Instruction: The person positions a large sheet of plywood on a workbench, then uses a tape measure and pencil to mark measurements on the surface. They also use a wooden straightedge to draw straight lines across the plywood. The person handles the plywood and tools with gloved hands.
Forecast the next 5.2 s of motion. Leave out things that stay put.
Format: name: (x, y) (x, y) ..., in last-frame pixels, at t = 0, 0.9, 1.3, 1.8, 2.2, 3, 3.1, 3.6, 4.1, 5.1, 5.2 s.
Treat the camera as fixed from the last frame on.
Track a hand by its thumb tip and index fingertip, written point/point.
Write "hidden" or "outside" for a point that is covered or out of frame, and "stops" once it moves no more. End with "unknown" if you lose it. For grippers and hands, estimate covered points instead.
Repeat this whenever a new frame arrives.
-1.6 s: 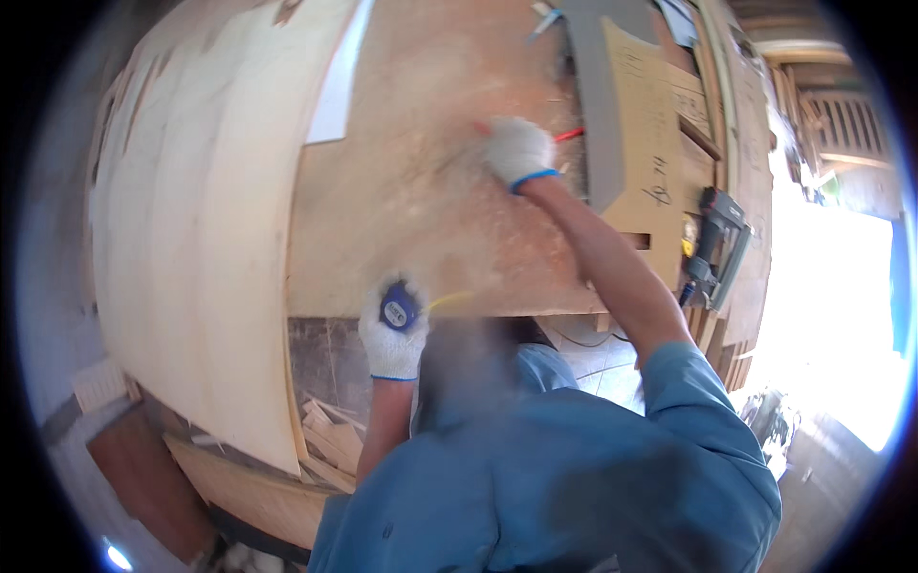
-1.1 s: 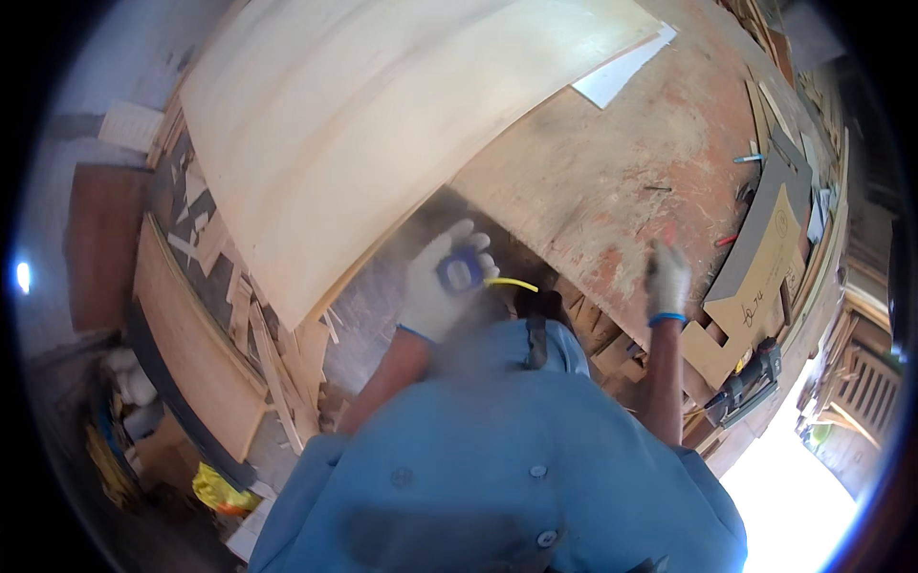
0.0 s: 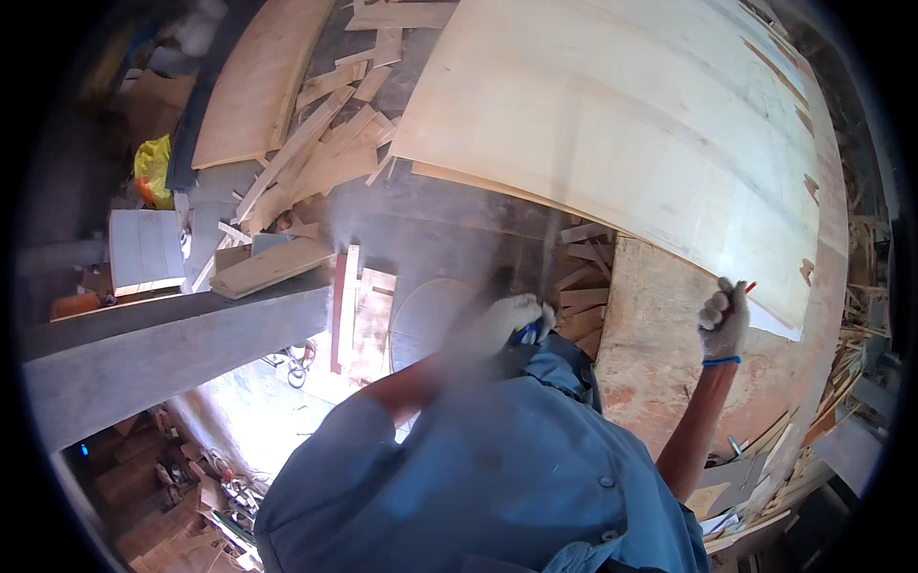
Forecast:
blue tape measure: (528, 331) (591, 245) (575, 221) (709, 272) (753, 290) (756, 312) (758, 308) (770, 312) (763, 307) stops
red carpenter pencil: (747, 289) (677, 342) (673, 335) (668, 348) (711, 389) (767, 337) (766, 318) (751, 277) (739, 271) stops
left hand: (542, 314)/(549, 324) (572, 223)/(577, 221) (561, 199)/(570, 200) (710, 266)/(706, 263) (742, 274)/(749, 283) (744, 301)/(748, 308) (743, 311)/(752, 315) (744, 306)/(751, 314) (743, 302)/(749, 310) stops
right hand: (743, 282)/(724, 282) (697, 322)/(675, 328) (687, 321)/(661, 326) (687, 338)/(667, 332) (728, 382)/(708, 378) (787, 333)/(762, 327) (778, 307)/(761, 305) (742, 262)/(736, 263) (726, 260)/(724, 262) stops

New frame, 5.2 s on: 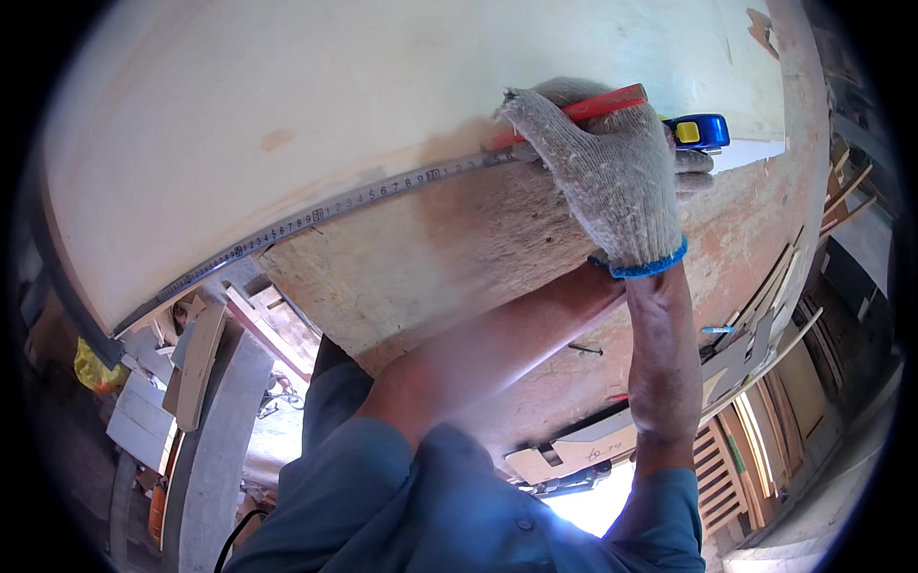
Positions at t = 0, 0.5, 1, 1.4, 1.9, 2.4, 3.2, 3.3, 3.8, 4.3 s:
blue tape measure: (699, 133) (704, 141) (705, 142) (705, 140) (705, 140) (676, 224) (127, 345) (117, 321) (119, 306) (195, 444)
red carpenter pencil: (569, 115) (575, 116) (576, 114) (573, 115) (569, 115) (685, 399) (240, 270) (217, 271) (155, 332) (537, 418)
large pale plywood sheet: (387, 72) (387, 72) (387, 72) (387, 72) (387, 72) (387, 72) (387, 72) (387, 72) (83, 121) (143, 213)
left hand: (632, 130)/(656, 134) (636, 127)/(660, 134) (637, 124)/(661, 133) (642, 122)/(666, 133) (649, 113)/(673, 127) (644, 199)/(665, 202) (107, 338)/(112, 332) (101, 311)/(105, 307) (105, 292)/(110, 292) (184, 427)/(202, 423)
right hand: (506, 114)/(513, 113) (512, 125)/(511, 110) (513, 128)/(514, 107) (525, 118)/(513, 116) (513, 111)/(519, 110) (707, 387)/(683, 366) (211, 283)/(218, 285) (184, 280)/(181, 283) (150, 311)/(148, 307) (524, 404)/(507, 393)

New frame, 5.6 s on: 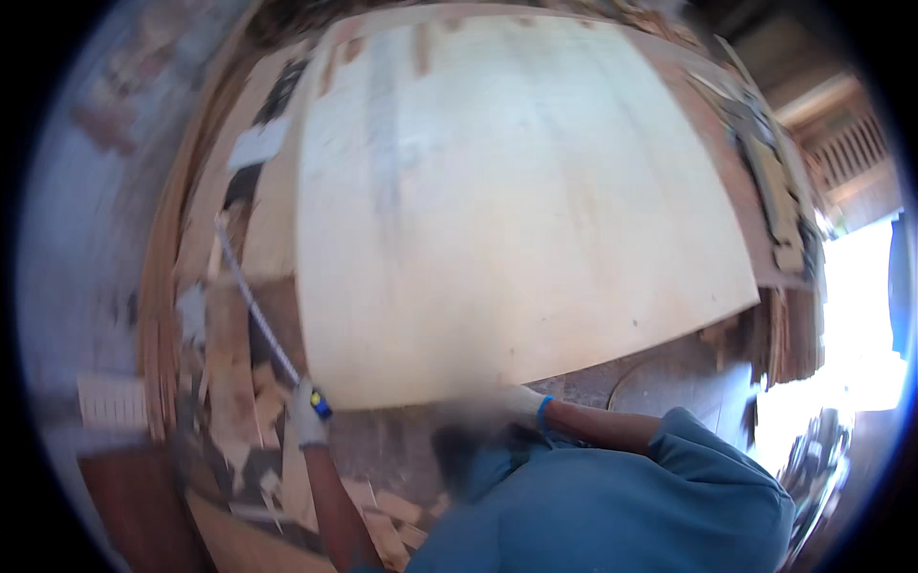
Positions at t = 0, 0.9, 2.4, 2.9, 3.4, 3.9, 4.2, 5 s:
blue tape measure: (320, 405) (336, 407) (300, 338) hidden hidden hidden hidden hidden
red carpenter pencil: hidden (465, 428) (420, 503) (431, 513) (382, 491) (324, 274) (320, 246) (310, 227)
large pale plywood sheet: (495, 193) (493, 234) (328, 166) stops
left hand: (305, 381)/(310, 385) (331, 385)/(334, 392) (324, 350)/(311, 342) (332, 354)/(326, 344) (318, 254)/(319, 254) (305, 192)/(305, 192) (303, 193)/(302, 191) (297, 190)/(295, 188)
right hand: (478, 398)/(476, 407) (425, 425)/(427, 431) (430, 497)/(437, 490) (433, 501)/(433, 494) (404, 497)/(392, 480) (331, 265)/(326, 266) (325, 234)/(324, 234) (312, 211)/(314, 212)

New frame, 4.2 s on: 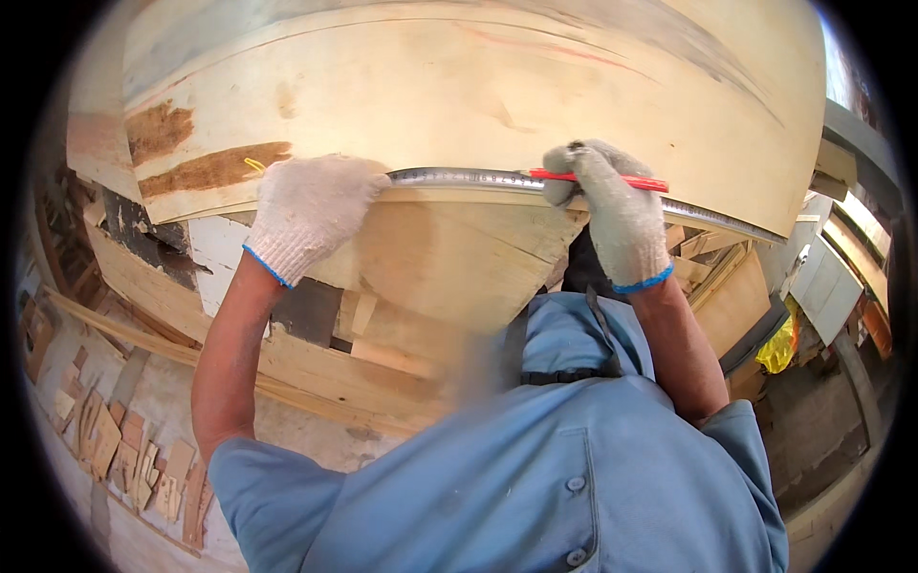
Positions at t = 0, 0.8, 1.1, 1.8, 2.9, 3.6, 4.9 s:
red carpenter pencil: (595, 179) (514, 184) (507, 185) (505, 188) (504, 201) (528, 159) (778, 239)
left hand: (385, 180)/(365, 182) (370, 194)/(352, 198) (366, 194)/(346, 200) (366, 202)/(341, 210) (364, 203)/(351, 203) (363, 196)/(347, 198) (632, 275)/(623, 263)
right hand: (573, 156)/(549, 157) (469, 167)/(462, 163) (464, 174)/(460, 169) (463, 172)/(463, 171) (465, 178)/(465, 176) (500, 139)/(483, 149) (781, 211)/(763, 189)

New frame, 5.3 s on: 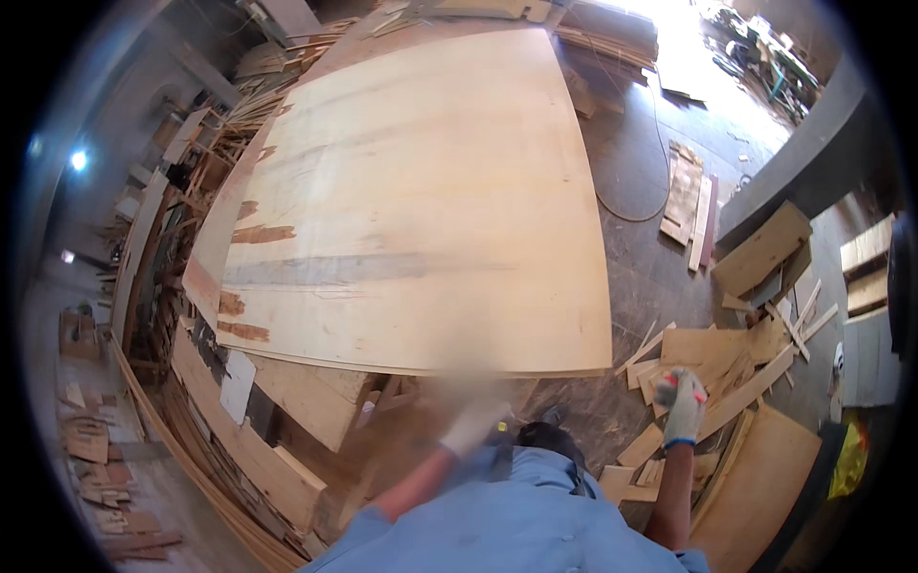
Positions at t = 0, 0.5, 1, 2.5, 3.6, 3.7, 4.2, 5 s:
blue tape measure: (501, 430) (541, 400) (545, 407) hidden hidden hidden (519, 42) (519, 47)
red carpenter pencil: (686, 387) (679, 368) hidden (627, 24) outside (597, 0) (578, 63) (481, 82)
long wooden straightedge: hidden hidden hidden outside outside outside (471, 25) (433, 172)
left hand: (502, 422)/(508, 418) (536, 382)/(539, 392) (532, 388)/(536, 398) (521, 57)/(515, 56) (519, 66)/(515, 65) (521, 65)/(516, 63) (515, 41)/(509, 46) (520, 310)/(504, 324)
right hand: (683, 372)/(672, 373) (667, 364)/(662, 369) (690, 313)/(688, 320) (620, 20)/(622, 22) outside (586, 3)/(590, 9) (567, 68)/(569, 76) (473, 90)/(468, 95)

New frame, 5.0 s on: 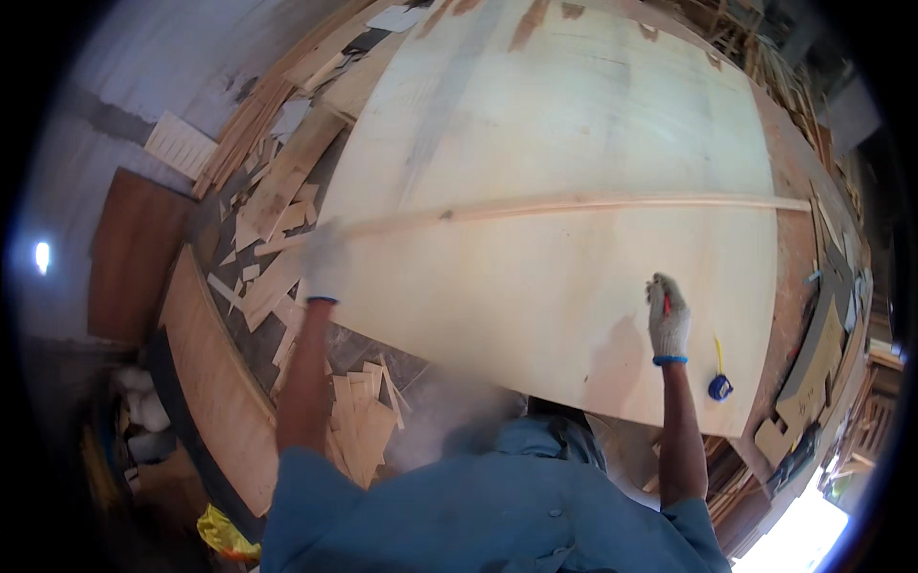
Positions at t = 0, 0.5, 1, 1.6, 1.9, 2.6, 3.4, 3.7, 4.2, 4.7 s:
red carpenter pencil: (667, 302) (647, 220) (644, 224) (453, 195) (475, 202) (487, 200) (504, 86) (507, 91) (505, 84) (522, 80)
long wooden straightedge: (552, 205) (549, 214) (486, 215) (491, 199) (443, 197) (444, 182) (503, 100) (505, 92) (520, 91) (535, 88)
left hand: (345, 246)/(340, 230) (454, 238)/(451, 217) (318, 253)/(313, 247) (325, 237)/(318, 230) (335, 231)/(334, 223) (295, 228)/(312, 204) (352, 88)/(364, 79) (334, 123)/(350, 107) (354, 106)/(370, 91) (369, 97)/(386, 83)
right hand: (654, 285)/(652, 278) (640, 211)/(649, 192) (641, 210)/(647, 196) (451, 189)/(462, 175) (474, 192)/(486, 177) (492, 190)/(507, 177) (508, 81)/(521, 78) (511, 88)/(526, 83) (500, 82)/(514, 77) (517, 78)/(533, 74)

